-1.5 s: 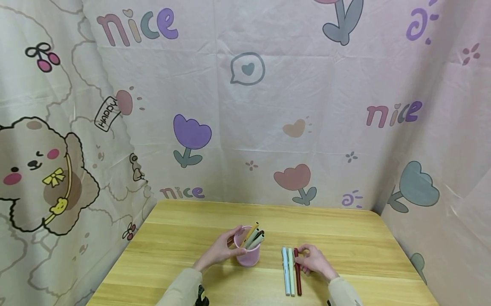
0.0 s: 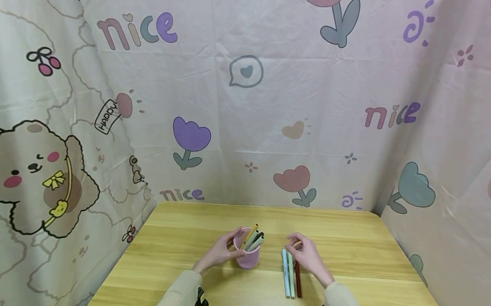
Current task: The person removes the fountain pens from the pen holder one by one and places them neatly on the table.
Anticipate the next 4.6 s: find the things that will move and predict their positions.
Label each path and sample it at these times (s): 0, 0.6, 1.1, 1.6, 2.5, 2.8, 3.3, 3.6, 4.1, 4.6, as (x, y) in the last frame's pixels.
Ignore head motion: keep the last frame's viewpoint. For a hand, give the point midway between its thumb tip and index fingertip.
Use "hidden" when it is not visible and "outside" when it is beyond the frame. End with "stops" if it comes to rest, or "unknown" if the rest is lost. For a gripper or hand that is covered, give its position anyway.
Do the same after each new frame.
pale green fountain pen: (252, 247) (252, 247) (252, 247) (252, 247) (252, 248) (252, 247) (254, 245) (256, 241) (260, 237) (268, 233)
right hand: (281, 246) (265, 245) (259, 245) (256, 243) (255, 243) (255, 244) (258, 239) (262, 238) (268, 234) (278, 228)

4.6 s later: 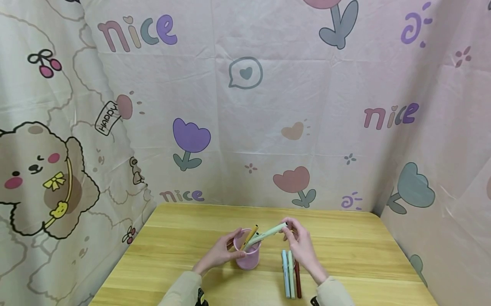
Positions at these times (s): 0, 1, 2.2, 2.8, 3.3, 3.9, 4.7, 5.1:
pale green fountain pen: (268, 234) (285, 229) (301, 242) (308, 250) (310, 259) (309, 267) stops
right hand: (277, 228) (294, 217) (299, 226) (299, 231) (300, 238) (301, 247) (306, 251) (304, 255)

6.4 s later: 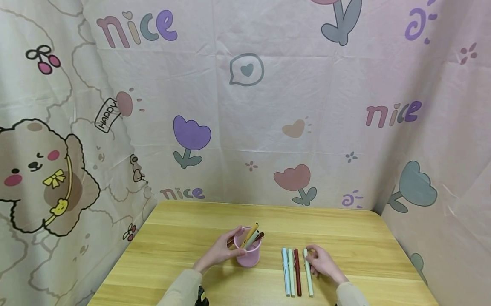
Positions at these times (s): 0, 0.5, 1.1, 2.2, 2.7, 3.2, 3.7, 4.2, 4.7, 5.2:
right hand: (303, 257) (301, 258) (300, 258) (300, 258) (300, 257) (302, 253) (298, 247) (286, 244) (273, 242) (264, 240)

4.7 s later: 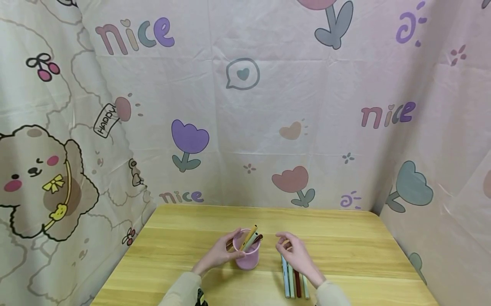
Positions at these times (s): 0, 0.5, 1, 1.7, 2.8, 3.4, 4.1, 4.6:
dark red fountain pen: (256, 241) (256, 241) (256, 241) (256, 241) (253, 246) (258, 241) (265, 235) (273, 230)
right hand: (271, 244) (262, 242) (258, 241) (254, 239) (254, 240) (258, 234) (268, 229) (277, 226)

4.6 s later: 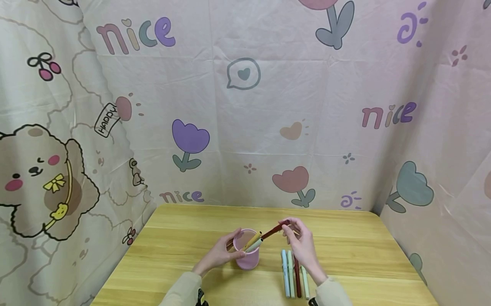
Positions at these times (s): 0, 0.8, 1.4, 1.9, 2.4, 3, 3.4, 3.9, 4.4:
dark red fountain pen: (274, 230) (288, 230) (304, 241) (315, 254) (318, 262) (318, 268) (318, 271) (318, 275) (318, 276)
right hand: (278, 226) (292, 226) (305, 230) (307, 238) (308, 244) (310, 250) (311, 255) (309, 259) (308, 261)

